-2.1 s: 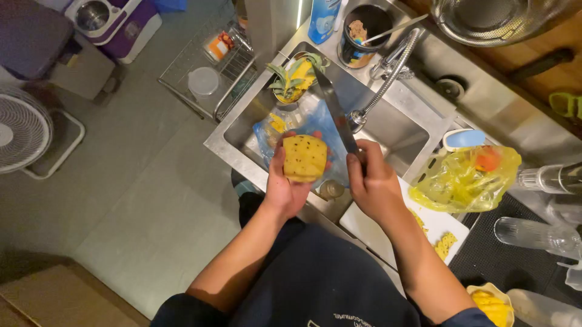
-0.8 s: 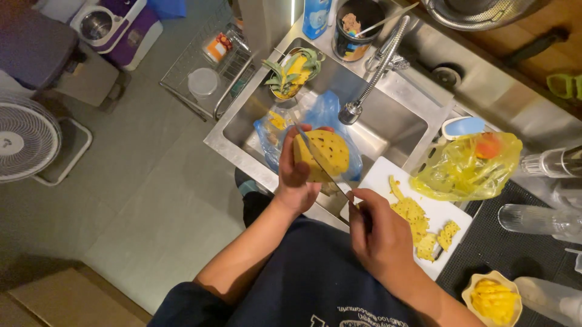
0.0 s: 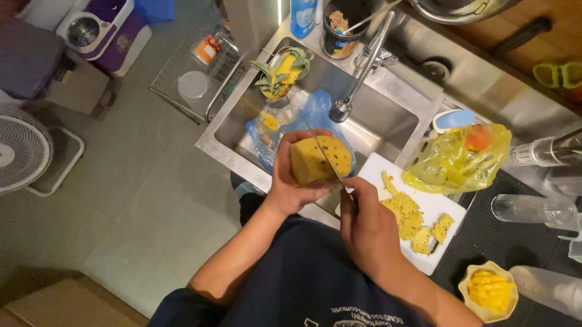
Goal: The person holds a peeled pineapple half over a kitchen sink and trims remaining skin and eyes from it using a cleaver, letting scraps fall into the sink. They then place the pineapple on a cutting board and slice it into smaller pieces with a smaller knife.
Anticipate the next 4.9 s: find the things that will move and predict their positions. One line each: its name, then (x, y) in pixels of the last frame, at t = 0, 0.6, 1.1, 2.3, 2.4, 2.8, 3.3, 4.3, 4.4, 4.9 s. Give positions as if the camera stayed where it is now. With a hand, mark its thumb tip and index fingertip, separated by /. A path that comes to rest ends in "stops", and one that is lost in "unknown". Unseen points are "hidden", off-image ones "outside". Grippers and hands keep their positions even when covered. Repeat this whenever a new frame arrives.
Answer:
peeled pineapple half: (320, 160) (320, 161) (325, 167) (295, 161) (293, 161) (297, 165) (295, 171) (304, 157) (304, 157) (308, 163)
cleaver with wooden handle: (331, 163) (372, 136) (370, 132) (340, 117) (344, 117) (329, 107) (339, 91) (320, 145) (320, 145) (326, 146)
left hand: (328, 189)/(312, 137) (324, 177)/(312, 136) (331, 183)/(325, 142) (288, 160)/(292, 140) (284, 158)/(291, 142) (263, 149)/(309, 147) (262, 156)/(299, 146) (282, 154)/(310, 130) (282, 156)/(310, 130) (297, 158)/(323, 138)
right hand: (343, 199)/(350, 180) (371, 187)/(364, 192) (369, 181)/(367, 192) (348, 164)/(351, 153) (349, 163)/(352, 153) (332, 143)/(335, 145) (332, 120)/(342, 114) (334, 197)/(336, 176) (334, 199)/(335, 175) (334, 201)/(340, 190)

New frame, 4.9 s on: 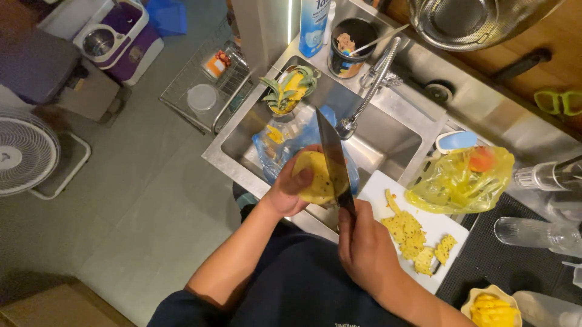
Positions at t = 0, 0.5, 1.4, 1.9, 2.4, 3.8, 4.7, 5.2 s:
peeled pineapple half: (316, 176) (327, 182) (331, 193) (311, 180) (309, 178) (312, 170) (316, 172) (319, 182)
cleaver with wooden handle: (335, 160) (377, 152) (350, 151) (373, 140) (347, 146) (307, 176) (311, 174) (328, 172)
left hand: (307, 170)/(332, 152) (319, 179)/(338, 159) (327, 182)/(346, 167) (297, 169)/(316, 157) (312, 173)/(315, 151) (293, 177)/(305, 144) (320, 200)/(317, 151) (326, 212)/(323, 159)
right hand: (340, 215)/(347, 204) (377, 204)/(376, 210) (363, 194)/(354, 197) (369, 179)/(366, 184) (355, 184)/(359, 182) (334, 219)/(341, 200) (342, 214)/(350, 197) (342, 212)/(351, 200)

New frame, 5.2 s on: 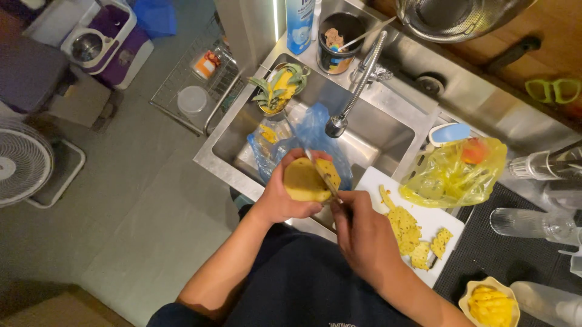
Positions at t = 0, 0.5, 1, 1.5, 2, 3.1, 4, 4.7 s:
peeled pineapple half: (310, 179) (307, 183) (312, 187) (295, 171) (295, 185) (306, 168) (307, 171) (315, 184)
cleaver with wooden handle: (319, 169) (344, 157) (334, 151) (355, 143) (339, 153) (313, 162) (307, 171) (325, 177)
left hand: (318, 209)/(314, 156) (306, 202)/(317, 159) (312, 207)/(324, 160) (311, 187)/(296, 153) (304, 205)/(295, 161) (284, 159)/(314, 156) (313, 192)/(300, 152) (327, 214)/(312, 164)
right hand: (335, 209)/(343, 195) (360, 194)/(350, 204) (354, 187)/(352, 198) (363, 177)/(359, 182) (351, 186)/(356, 194) (332, 204)/(336, 189) (338, 212)/(338, 192) (340, 211)/(349, 199)

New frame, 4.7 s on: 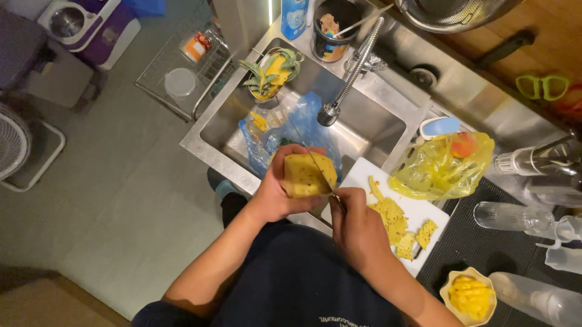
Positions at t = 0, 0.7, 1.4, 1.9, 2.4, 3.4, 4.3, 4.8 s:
peeled pineapple half: (308, 174) (310, 169) (298, 161) (280, 157) (289, 165) (299, 174) (309, 187) (308, 184)
cleaver with wooden handle: (319, 168) (348, 145) (334, 139) (309, 143) (319, 143) (310, 164) (339, 144) (326, 151)
left hand: (319, 205)/(306, 154) (313, 186)/(307, 145) (313, 180)/(295, 140) (295, 169)/(274, 138) (300, 191)/(288, 142) (309, 205)/(301, 155) (316, 219)/(317, 167) (320, 213)/(315, 162)
right hand: (333, 203)/(342, 191) (354, 190)/(351, 194) (346, 174)/(340, 178) (323, 180)/(327, 180) (333, 188)/(341, 189) (325, 202)/(332, 199) (349, 183)/(344, 190) (344, 184)/(343, 195)

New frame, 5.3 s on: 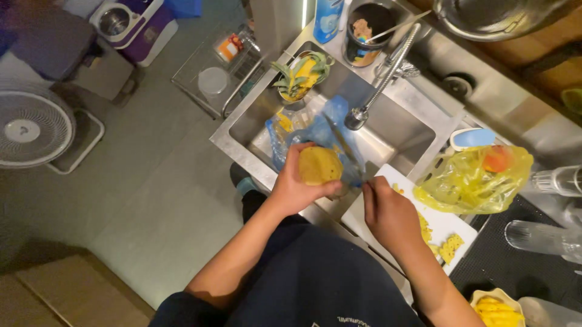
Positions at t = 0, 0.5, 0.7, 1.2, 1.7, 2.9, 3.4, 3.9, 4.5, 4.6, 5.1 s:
peeled pineapple half: (319, 166) (301, 151) (300, 151) (322, 167) (323, 168) (324, 183) (320, 176) (318, 173) (316, 173) (303, 167) (287, 161)
cleaver with wooden handle: (346, 148) (360, 151) (347, 159) (338, 155) (337, 156) (358, 152) (356, 158) (351, 154) (344, 154) (358, 147) (328, 135)
left hand: (338, 185)/(313, 146) (286, 152)/(309, 142) (286, 153)/(311, 140) (331, 190)/(323, 144) (330, 192)/(327, 146) (330, 202)/(335, 162) (329, 193)/(331, 155) (328, 188)/(331, 152) (327, 187)/(326, 156) (313, 178)/(310, 149) (281, 162)/(288, 140)
right hand: (363, 188)/(371, 190) (360, 193)/(365, 194) (352, 203)/(356, 202) (349, 204)/(357, 196) (346, 205)/(353, 199) (363, 192)/(355, 196) (362, 197)/(356, 205) (359, 191)/(354, 201) (358, 184)/(357, 194) (367, 180)/(361, 184) (340, 177)/(346, 169)

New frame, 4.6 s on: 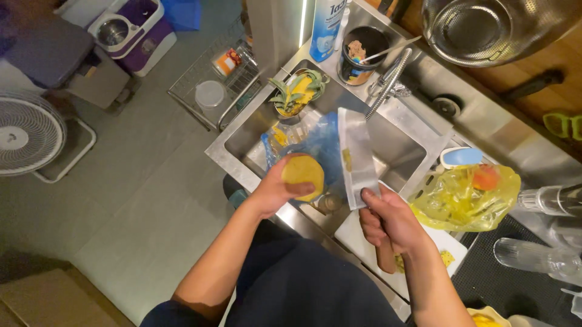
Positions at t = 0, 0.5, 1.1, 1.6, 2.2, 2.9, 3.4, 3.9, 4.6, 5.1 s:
peeled pineapple half: (303, 177) (287, 171) (310, 158) (306, 162) (313, 171) (309, 171) (314, 170) (291, 164) (303, 171) (313, 172)
cleaver with wooden handle: (358, 158) (328, 146) (308, 169) (308, 170) (311, 168) (352, 154) (342, 143) (350, 137) (333, 168) (309, 174)
left hand: (313, 188)/(310, 159) (280, 173)/(288, 150) (285, 154)/(313, 145) (290, 157)/(318, 149) (312, 175)/(311, 145) (301, 167)/(308, 142) (313, 165)/(315, 145) (288, 160)/(286, 148) (302, 181)/(297, 148) (322, 199)/(306, 150)
right hand: (366, 192)/(361, 195) (340, 188)/(346, 180) (333, 213)/(339, 195) (333, 214)/(341, 195) (331, 212)/(340, 194) (351, 204)/(346, 199) (346, 187)/(340, 189) (348, 180)/(352, 177) (341, 197)/(347, 183) (339, 219)/(342, 201)

